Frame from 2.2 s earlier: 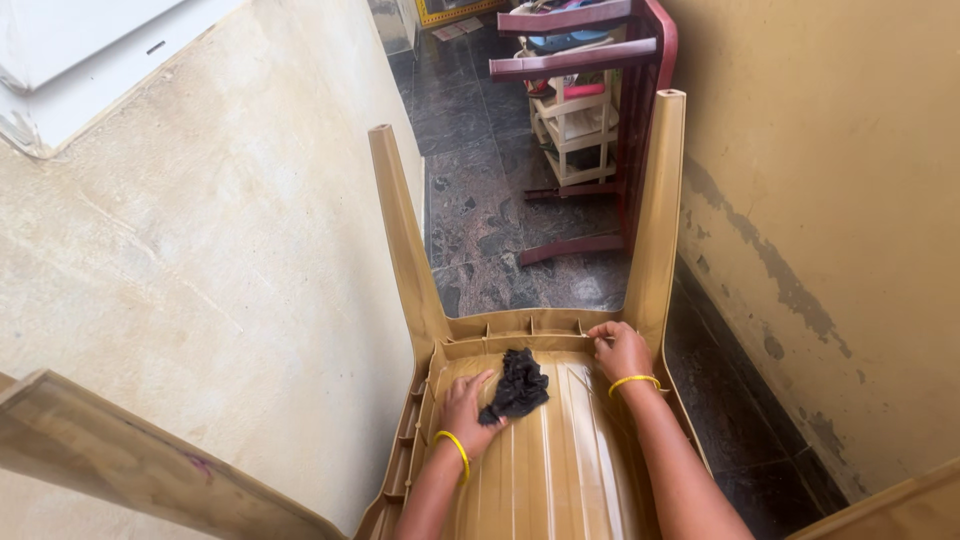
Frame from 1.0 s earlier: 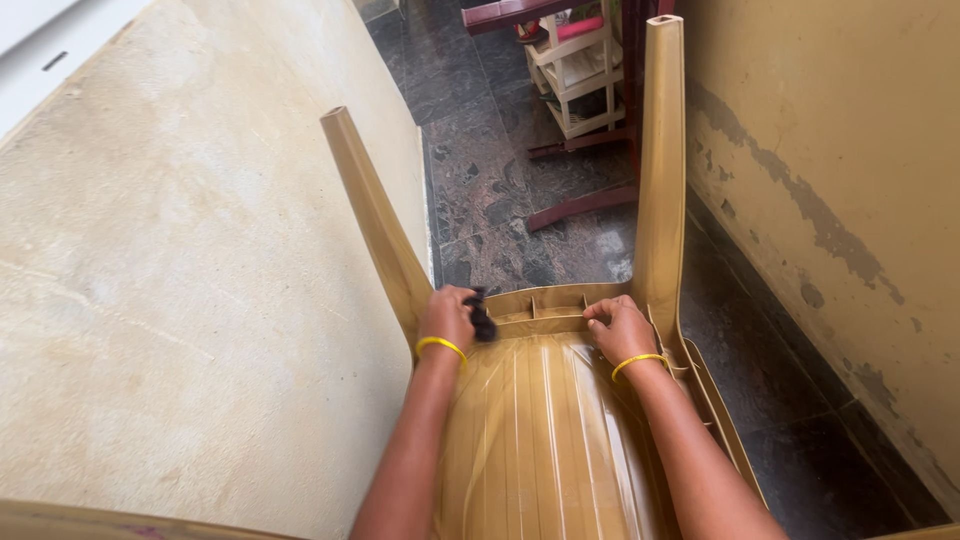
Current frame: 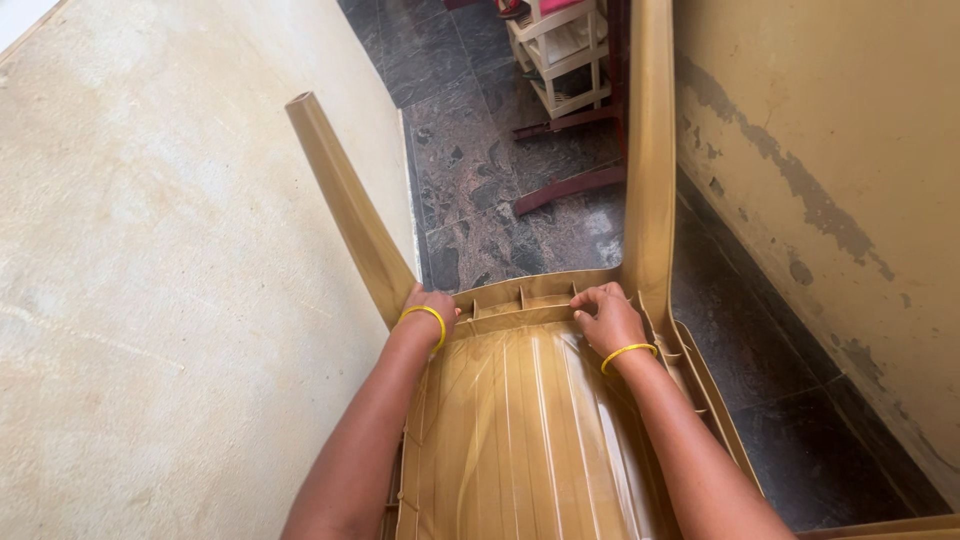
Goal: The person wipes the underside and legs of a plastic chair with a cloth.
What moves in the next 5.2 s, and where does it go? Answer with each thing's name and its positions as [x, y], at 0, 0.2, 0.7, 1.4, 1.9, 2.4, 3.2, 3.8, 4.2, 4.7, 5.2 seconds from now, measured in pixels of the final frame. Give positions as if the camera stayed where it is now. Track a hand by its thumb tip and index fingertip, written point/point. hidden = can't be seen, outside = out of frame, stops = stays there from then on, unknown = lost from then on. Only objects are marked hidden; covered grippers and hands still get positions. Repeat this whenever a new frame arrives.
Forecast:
black cloth: [467, 307] [464, 307] [457, 307] [378, 178] [370, 188] [426, 327] [417, 332] [465, 338] [547, 317] [456, 336] [461, 450]
left hand: [456, 314]/[446, 314] [458, 318]/[458, 312] [449, 302]/[457, 300] [361, 204]/[365, 186] [351, 182]/[351, 183] [402, 334]/[409, 330] [414, 365]/[411, 354] [464, 370]/[452, 349] [547, 344]/[560, 342] [444, 363]/[446, 356] [439, 484]/[436, 484]

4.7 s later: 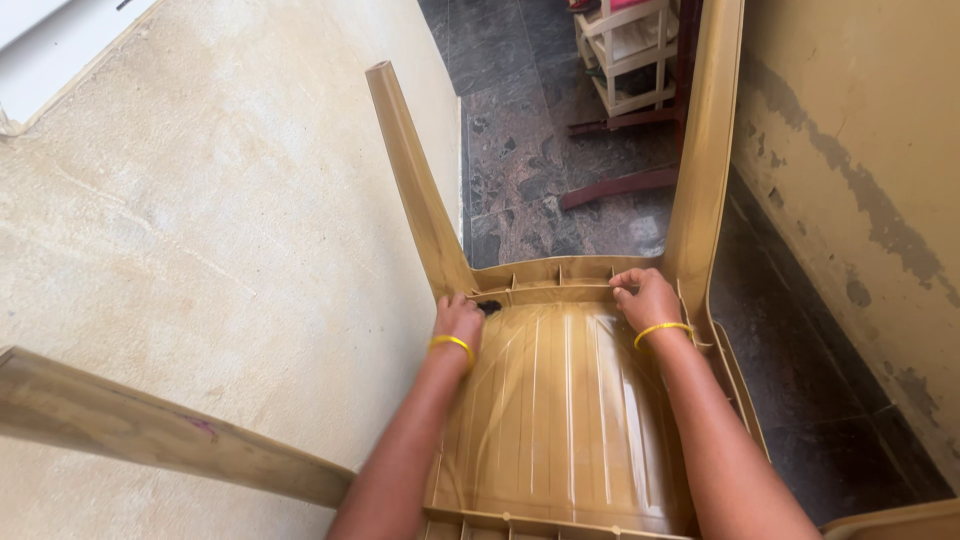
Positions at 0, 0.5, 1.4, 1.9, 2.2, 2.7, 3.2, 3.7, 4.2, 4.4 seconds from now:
black cloth: [486, 307] [479, 410] [547, 349] [543, 348] [636, 324] [647, 476] [487, 466] [571, 405] [512, 321] [597, 314]
left hand: [474, 328]/[476, 322] [458, 433]/[455, 433] [458, 336]/[431, 303] [452, 341]/[438, 325] [452, 343]/[441, 329] [453, 336]/[442, 324] [465, 332]/[455, 293] [479, 325]/[479, 304] [444, 314]/[458, 297] [454, 316]/[464, 301]
right hand: [616, 292]/[616, 287] [614, 294]/[614, 289] [585, 290]/[584, 282] [567, 373]/[537, 345] [643, 339]/[644, 329] [656, 492]/[678, 484] [469, 459]/[484, 456] [554, 427]/[567, 398] [509, 349]/[516, 332] [591, 334]/[610, 329]

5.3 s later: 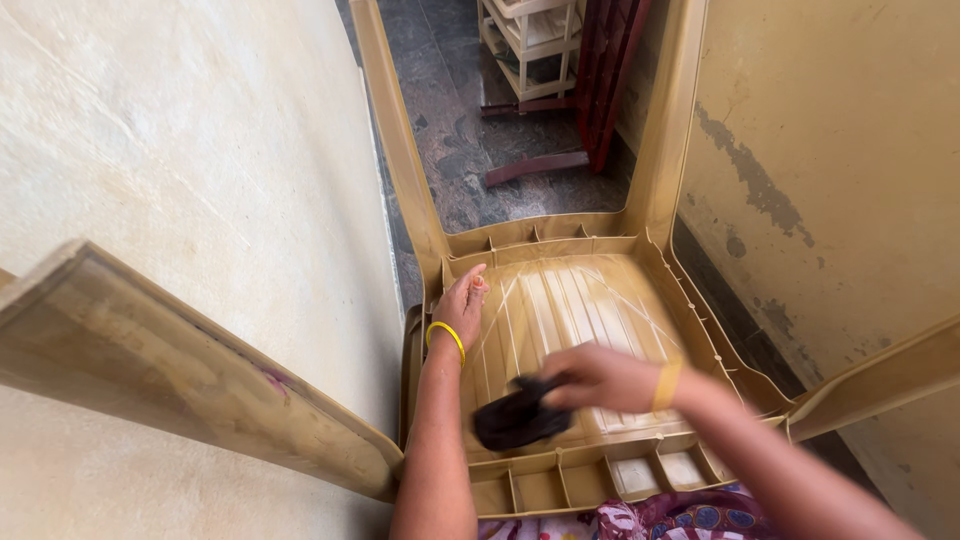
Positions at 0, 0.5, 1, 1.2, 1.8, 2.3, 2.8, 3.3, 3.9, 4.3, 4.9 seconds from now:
black cloth: [519, 415] [597, 401] [600, 404] [660, 394] [612, 316] [528, 270] [478, 413] [679, 407] [565, 344] [583, 341] [445, 283]
left hand: [479, 278]/[480, 267] [491, 284]/[488, 270] [490, 285]/[487, 272] [492, 288]/[489, 274] [493, 288]/[489, 274] [452, 266]/[455, 248] [438, 267]/[445, 250] [434, 273]/[443, 257] [503, 314]/[504, 301] [613, 371]/[598, 338] [450, 289]/[442, 278]
right hand: [551, 403]/[544, 399] [604, 408]/[591, 387] [613, 389]/[614, 393] [677, 386]/[669, 383] [653, 337]/[623, 320] [537, 287]/[531, 283] [497, 420]/[479, 434] [682, 393]/[691, 401] [578, 273]/[567, 253] [593, 276]/[585, 266] [588, 279]/[581, 274]

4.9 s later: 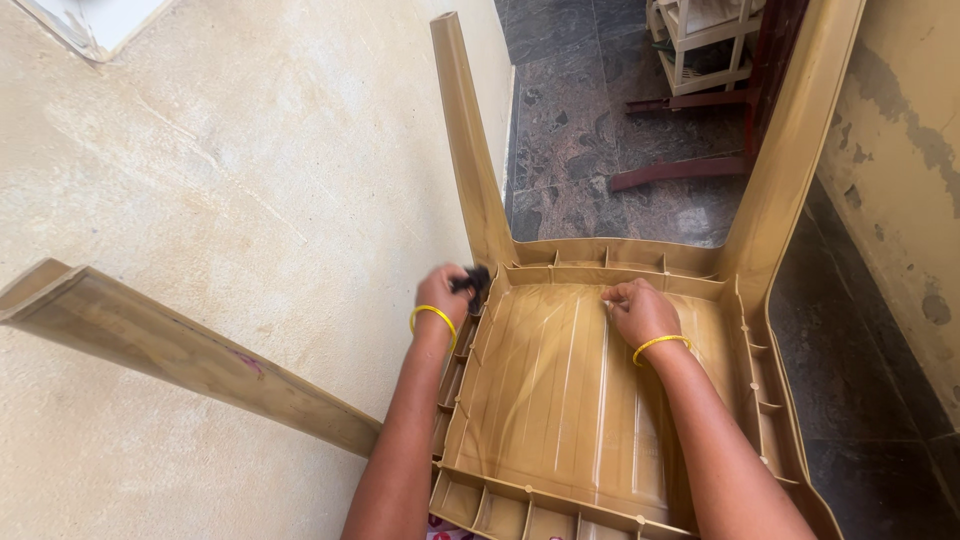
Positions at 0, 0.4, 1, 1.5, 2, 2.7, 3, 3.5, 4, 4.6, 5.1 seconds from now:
black cloth: [473, 285] [485, 311] [474, 258] [529, 309] [496, 415] [619, 458] [541, 303] [615, 285] [600, 290] [671, 287] [617, 363]
left hand: [471, 292]/[465, 281] [470, 326]/[480, 312] [470, 274]/[465, 248] [515, 301]/[516, 298] [482, 406]/[494, 401] [612, 471]/[624, 447] [532, 318]/[521, 287] [620, 324]/[624, 301] [509, 295]/[487, 264] [513, 304]/[488, 292] [513, 302]/[494, 287]
right hand: [612, 306]/[608, 299] [613, 307]/[611, 299] [613, 305]/[610, 298] [612, 306]/[609, 298] [618, 307]/[615, 295] [614, 306]/[613, 295] [627, 293]/[619, 283] [652, 270]/[646, 260] [607, 291]/[610, 275] [666, 304]/[673, 299] [707, 431]/[707, 429]

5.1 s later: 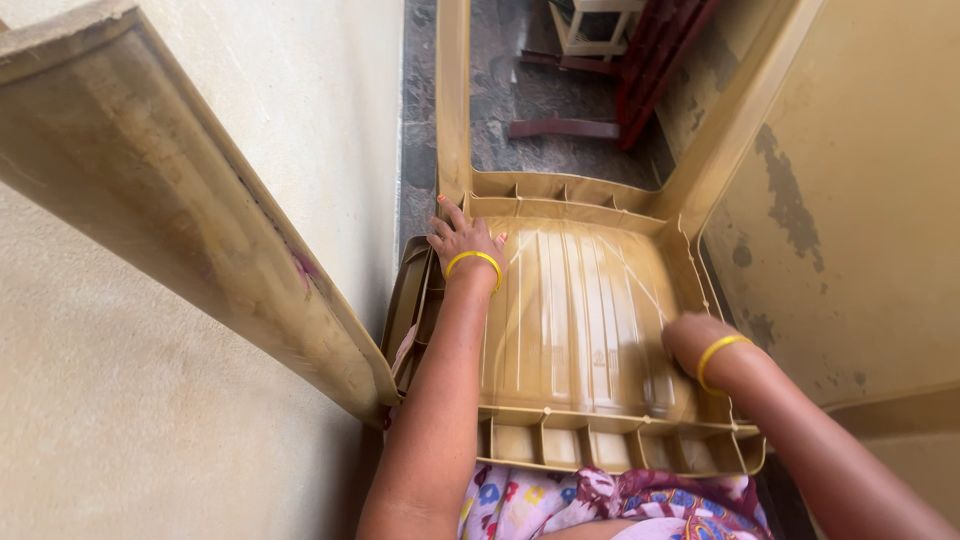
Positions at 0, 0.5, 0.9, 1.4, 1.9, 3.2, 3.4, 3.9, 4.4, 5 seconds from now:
black cloth: [600, 299] [551, 383] [622, 337] [523, 324] [639, 238] [607, 334] [515, 360] [589, 328] [607, 318] [623, 241]
left hand: [499, 237]/[474, 220] [500, 233]/[473, 217] [502, 238]/[475, 221] [503, 239]/[476, 222] [501, 238]/[475, 222] [489, 208]/[469, 200] [489, 208]/[471, 198] [494, 216]/[473, 205] stops
right hand: [685, 355]/[681, 355] [557, 393]/[549, 387] [654, 333]/[622, 298] [533, 363]/[526, 354] [648, 257]/[645, 243] [596, 364]/[594, 354] [534, 386]/[530, 373] [608, 360]/[619, 344] [620, 291]/[629, 279] [626, 279]/[609, 253]

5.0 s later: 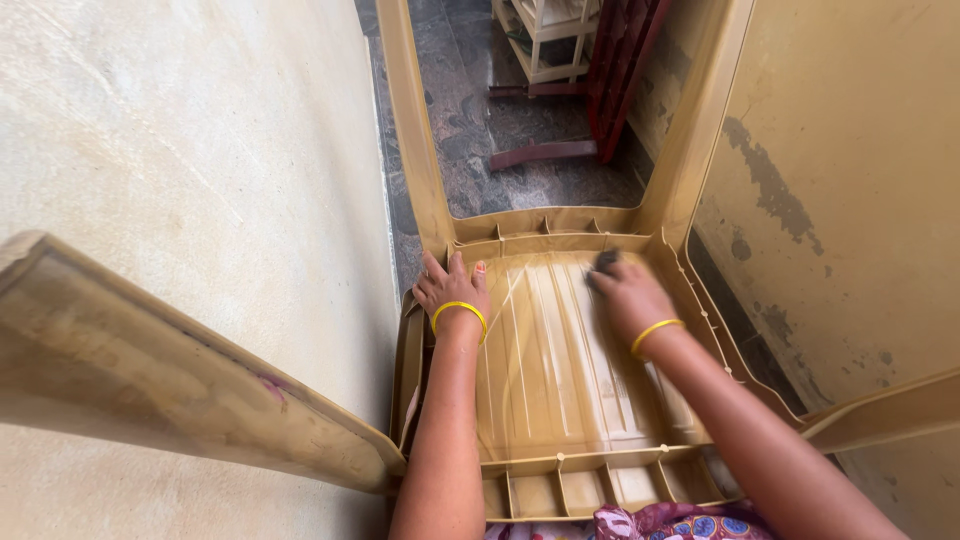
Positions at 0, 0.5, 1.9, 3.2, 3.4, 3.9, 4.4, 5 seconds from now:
black cloth: [605, 267] [686, 255] [746, 326] [630, 266] [632, 251] [673, 358] [546, 432] [565, 303]
left hand: [477, 266]/[453, 256] [539, 286]/[527, 245] [528, 304]/[522, 273] [524, 307]/[519, 273] [525, 308]/[519, 275] [525, 307]/[520, 274] [506, 267]/[499, 245] [518, 282]/[510, 249]
right hand: [614, 304]/[593, 281] [697, 273]/[680, 248] [763, 328]/[753, 309] [657, 282]/[644, 261] [633, 273]/[623, 257] [687, 361]/[680, 360] [552, 439]/[549, 429] [632, 255]/[654, 219]

